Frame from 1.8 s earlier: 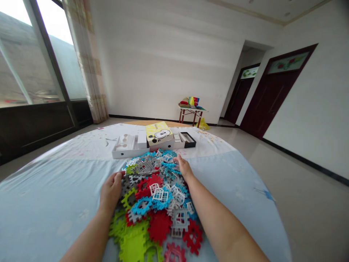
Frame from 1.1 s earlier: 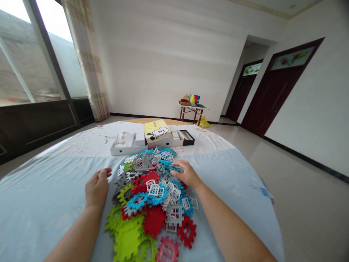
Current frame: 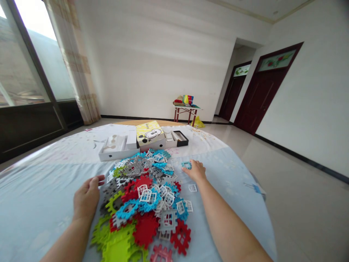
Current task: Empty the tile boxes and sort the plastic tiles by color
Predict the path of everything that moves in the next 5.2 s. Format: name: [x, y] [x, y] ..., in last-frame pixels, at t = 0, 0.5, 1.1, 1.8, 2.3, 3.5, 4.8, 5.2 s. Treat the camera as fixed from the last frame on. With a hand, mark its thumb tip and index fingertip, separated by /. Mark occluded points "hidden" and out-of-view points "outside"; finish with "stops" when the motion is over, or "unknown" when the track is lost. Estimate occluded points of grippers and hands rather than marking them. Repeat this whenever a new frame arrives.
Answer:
small blue square tile: [187, 165] [185, 153] [184, 156] stops
small blue square tile: hidden [165, 155] [165, 156] [194, 158] [195, 154] [192, 154] stops
right hand: [185, 168]/[189, 161] [186, 156]/[188, 150] [169, 159]/[166, 156] [196, 158]/[198, 155] [195, 157]/[197, 153] [183, 161]/[180, 158] [183, 170]/[185, 161] [186, 166]/[187, 157]

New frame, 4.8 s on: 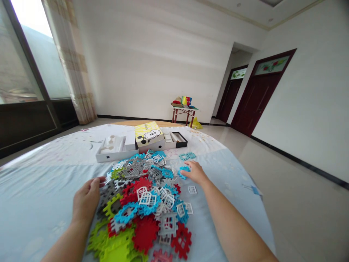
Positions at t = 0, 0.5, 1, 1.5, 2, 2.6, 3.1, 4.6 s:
small blue square tile: [184, 172] [187, 166] [186, 171] [186, 170] [186, 168] [185, 157] stops
right hand: [182, 172]/[184, 163] [186, 168]/[187, 159] [191, 155]/[194, 149] [184, 172]/[189, 165] [187, 174]/[187, 164] [190, 159]/[190, 154] [191, 160]/[188, 156] [198, 175]/[194, 171]

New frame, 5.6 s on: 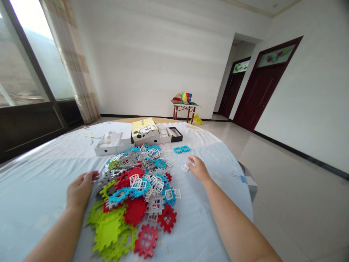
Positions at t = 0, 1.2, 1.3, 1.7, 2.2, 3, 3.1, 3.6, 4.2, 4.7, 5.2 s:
white window tile: [170, 164] [175, 170] [172, 171] hidden hidden hidden hidden hidden [180, 173] stops
small red square tile: [168, 177] [168, 177] [168, 177] [170, 177] [173, 176] [169, 175] [169, 175] [173, 173] [194, 158] [200, 159] [199, 150]
right hand: [188, 164]/[187, 158] [172, 171]/[168, 168] [169, 173]/[166, 170] [171, 175]/[169, 176] [171, 184]/[169, 178] [169, 174]/[167, 167] [171, 170]/[170, 166] [171, 186]/[169, 171] [191, 164]/[195, 154] [198, 162]/[201, 157] [200, 151]/[201, 147]

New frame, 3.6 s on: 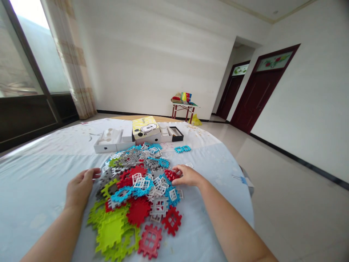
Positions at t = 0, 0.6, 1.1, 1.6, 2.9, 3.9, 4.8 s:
small red square tile: [176, 172] [196, 158] [201, 159] [200, 150] stops
small red square tile: [171, 176] [171, 176] [171, 176] [171, 176] [172, 165] [203, 155] [206, 148]
right hand: [173, 185]/[171, 171] [192, 164]/[196, 154] [199, 162]/[201, 157] [200, 151]/[202, 147] [170, 173]/[170, 164] [202, 159]/[204, 155] [205, 152]/[204, 150]

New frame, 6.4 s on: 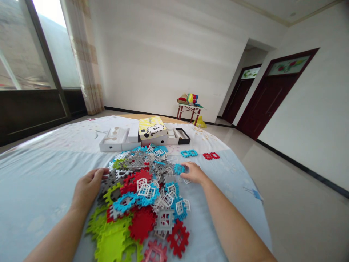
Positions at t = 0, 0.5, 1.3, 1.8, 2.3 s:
small blue square tile: [179, 169] [179, 155] [176, 157] stops
right hand: [182, 174]/[181, 164] [178, 157]/[183, 154] [177, 163]/[175, 161] [158, 183]/[155, 176] [152, 185]/[142, 178]

